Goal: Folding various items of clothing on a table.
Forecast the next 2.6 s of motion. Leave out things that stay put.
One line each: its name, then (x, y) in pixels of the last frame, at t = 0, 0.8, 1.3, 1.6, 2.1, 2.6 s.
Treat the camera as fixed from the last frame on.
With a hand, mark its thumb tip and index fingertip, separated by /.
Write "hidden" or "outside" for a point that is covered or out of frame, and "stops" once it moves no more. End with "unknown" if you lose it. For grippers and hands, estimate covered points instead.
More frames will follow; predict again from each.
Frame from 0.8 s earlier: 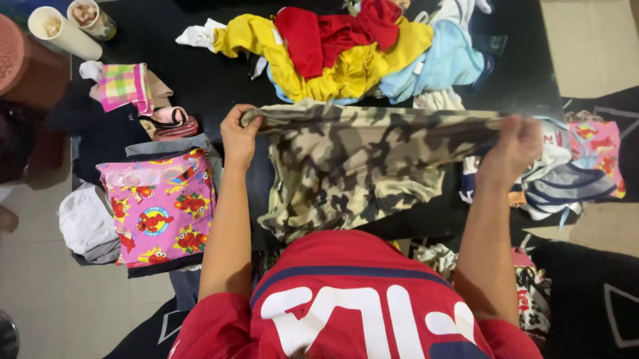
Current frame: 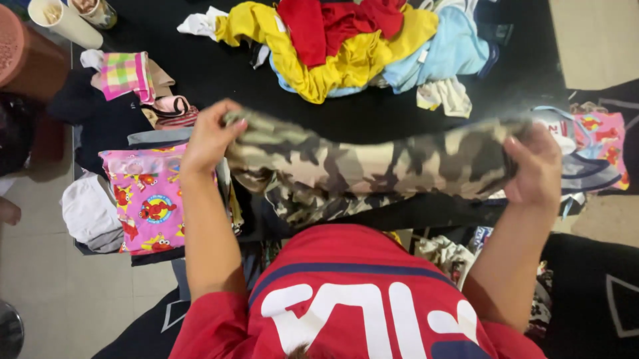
camouflage garment: (364, 172) (351, 171) (348, 172) (349, 175) (358, 178) (364, 183)
left hand: (248, 128)/(244, 122) (317, 181)/(305, 157) (320, 171)/(313, 145) (298, 156)/(289, 135) (335, 155)/(330, 129) (348, 155)/(341, 128)
right hand: (502, 143)/(509, 125) (390, 181)/(406, 162) (372, 167)/(378, 146) (401, 156)/(409, 136) (391, 152)/(404, 135) (405, 159)/(424, 143)

